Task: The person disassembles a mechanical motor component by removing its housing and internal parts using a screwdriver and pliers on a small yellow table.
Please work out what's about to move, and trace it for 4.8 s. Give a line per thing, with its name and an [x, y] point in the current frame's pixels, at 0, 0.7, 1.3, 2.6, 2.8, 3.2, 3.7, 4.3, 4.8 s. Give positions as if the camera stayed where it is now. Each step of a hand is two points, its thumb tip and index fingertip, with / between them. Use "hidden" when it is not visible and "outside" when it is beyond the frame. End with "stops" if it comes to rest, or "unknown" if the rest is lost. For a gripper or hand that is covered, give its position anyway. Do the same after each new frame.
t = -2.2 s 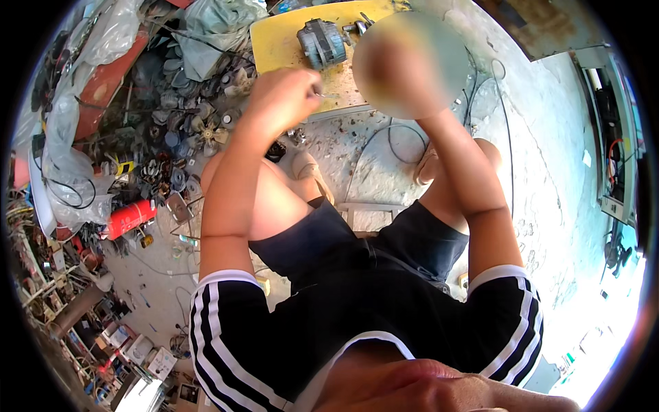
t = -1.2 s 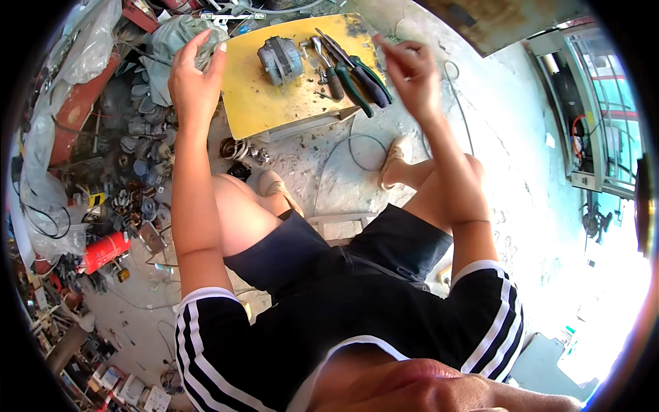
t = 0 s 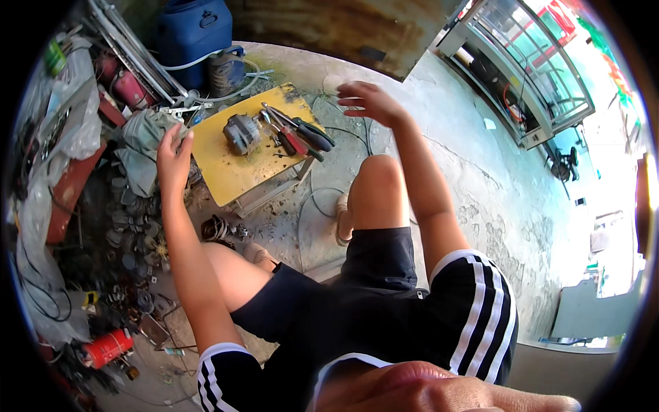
grey motor housing with rotor: [247, 133] [247, 133] [241, 141] [246, 141] [244, 143] [244, 139] [238, 137] [232, 134] [232, 130]
left hand: [190, 133]/[180, 125] [257, 146]/[231, 106] [239, 164]/[227, 123] [242, 159]/[243, 115] [238, 166]/[241, 117] [234, 160]/[233, 114] [231, 153]/[226, 118] [225, 154]/[217, 122] [231, 153]/[214, 113]
right hand: [348, 86]/[338, 91] [349, 177]/[351, 187] [273, 98]/[272, 93] [249, 157]/[261, 158] [247, 157]/[259, 158] [241, 159]/[256, 155] [237, 143]/[246, 165] [234, 137]/[234, 156] [265, 156]/[267, 157]

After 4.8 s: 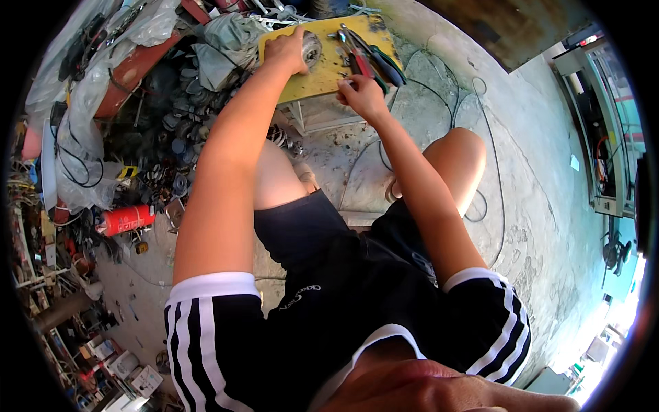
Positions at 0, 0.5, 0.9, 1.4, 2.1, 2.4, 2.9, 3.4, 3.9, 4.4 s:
grey motor housing with rotor: [311, 48] [310, 49] [318, 46] [330, 52] [322, 57] [323, 55] [321, 40] [324, 45] [318, 54] [319, 57]
silver motor end cover: hidden hidden hidden hidden [305, 64] [307, 62] [301, 41] [301, 47] [294, 56] [294, 58]
motor stator ring with yellow insulation: hidden hidden hidden hidden [314, 61] [316, 59] [313, 39] [314, 47] [307, 56] [306, 59]
left hand: [305, 70]/[296, 28] [303, 71]/[297, 34] [315, 75]/[305, 34] [326, 84]/[316, 42] [306, 36]/[304, 52] [312, 39]/[306, 54] [305, 34]/[302, 30] [313, 52]/[311, 44] [307, 65]/[302, 49] [308, 67]/[307, 54]
right hand: [338, 82]/[340, 85] [338, 122]/[339, 114] [336, 150]/[342, 136] [351, 73]/[353, 53] [314, 84]/[343, 47] [312, 81]/[340, 49] [321, 64]/[328, 20] [322, 57]/[327, 39] [316, 70]/[318, 47] [318, 72]/[320, 51]

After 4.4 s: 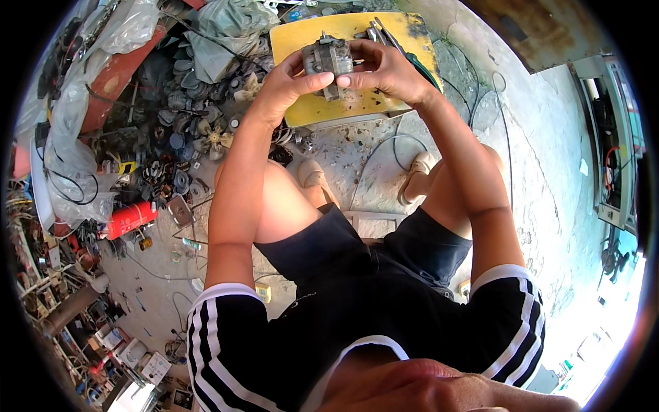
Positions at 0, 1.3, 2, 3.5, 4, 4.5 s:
grey motor housing with rotor: [341, 61] [344, 53] [344, 50] [354, 50] [361, 45] [361, 46]
silver motor end cover: [310, 62] [314, 54] [316, 49] [320, 52] [314, 50] [313, 51]
motor stator ring with yellow insulation: [325, 63] [331, 52] [331, 47] [335, 50] [327, 47] [325, 47]
left hand: [329, 78]/[324, 54] [332, 63]/[328, 47] [331, 56]/[331, 48] [333, 48]/[332, 48] [327, 39]/[328, 40] [325, 39]/[323, 42]
right hand: [341, 84]/[341, 51] [344, 70]/[344, 44] [342, 64]/[348, 45] [353, 55]/[356, 45] [361, 49]/[361, 45] [353, 63]/[369, 32]

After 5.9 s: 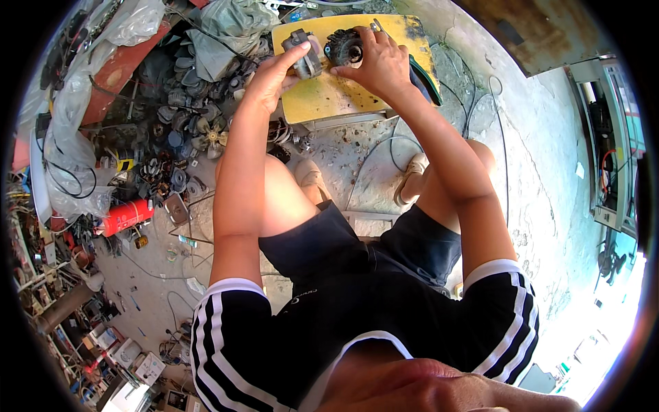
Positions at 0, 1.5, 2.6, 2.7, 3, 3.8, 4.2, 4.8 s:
silver motor end cover: [295, 57] [352, 71] [342, 65] [342, 65] [338, 62] [331, 57] [297, 51] [297, 80]
motor stator ring with yellow insulation: [307, 54] [368, 73] [371, 66] [371, 66] [372, 62] [366, 60] [394, 59] [377, 80]
left hand: [307, 49]/[307, 47] [359, 89]/[353, 61] [346, 72]/[343, 53] [346, 71]/[342, 52] [339, 68]/[338, 49] [328, 67]/[328, 43] [268, 54]/[296, 30] [279, 65]/[296, 68]
right hand: [336, 71]/[363, 32] [368, 102]/[371, 64] [371, 93]/[380, 51] [371, 92]/[381, 51] [368, 90]/[387, 48] [363, 79]/[388, 46] [389, 65]/[404, 44] [396, 65]/[365, 70]

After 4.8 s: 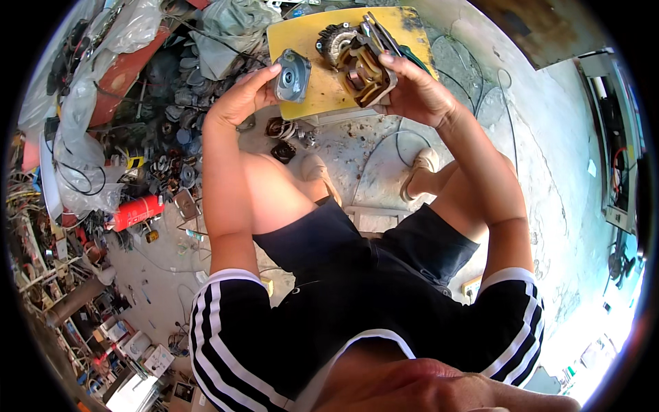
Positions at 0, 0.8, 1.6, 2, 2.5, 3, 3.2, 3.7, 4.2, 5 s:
silver motor end cover: [291, 76] [310, 75] stops
motor stator ring with yellow insulation: [367, 73] [395, 75] [371, 65] [330, 56] [176, 135] [267, 180] [189, 161] hidden hidden hidden
left hand: [273, 63]/[292, 64] [280, 58]/[275, 59] [352, 82]/[333, 35] [353, 88]/[321, 28] [154, 165]/[185, 115] [245, 182]/[263, 176] [178, 178]/[200, 160] [303, 213]/[305, 222] [250, 172]/[274, 159] [255, 181]/[276, 174]
right hand: [384, 56]/[357, 64] [424, 40]/[368, 83] [400, 37]/[356, 55] [347, 33]/[332, 47] [433, 40]/[420, 37] [470, 62]/[459, 59] [460, 62]/[449, 59] [444, 86]/[437, 82] [410, 105]/[404, 101] [333, 76]/[346, 76]

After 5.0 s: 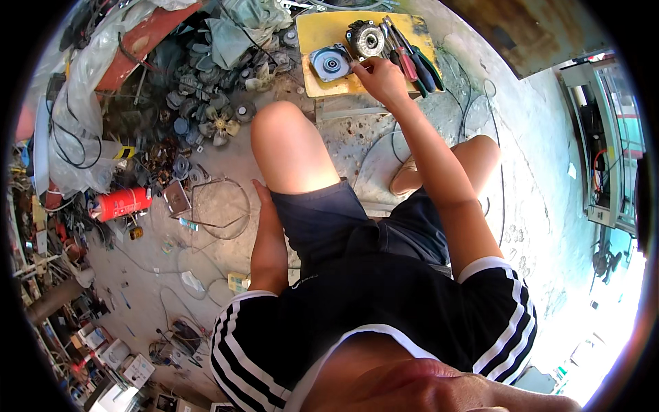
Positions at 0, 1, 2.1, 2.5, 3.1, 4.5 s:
silver motor end cover: [331, 64] [344, 18] [316, 28] [314, 20] [319, 18] [325, 22]
blue-handled screwdriver: [417, 64] [417, 64] [400, 43] [392, 53] [389, 53] [378, 66]
left hand: [253, 174]/[273, 169] outside/[352, 8] [283, 3]/[327, 5] outside outside outside
right hand: [352, 66]/[360, 69] [410, 31]/[412, 38] [423, 57]/[415, 47] [415, 63]/[406, 54] [414, 58]/[399, 57] [397, 66]/[374, 61]

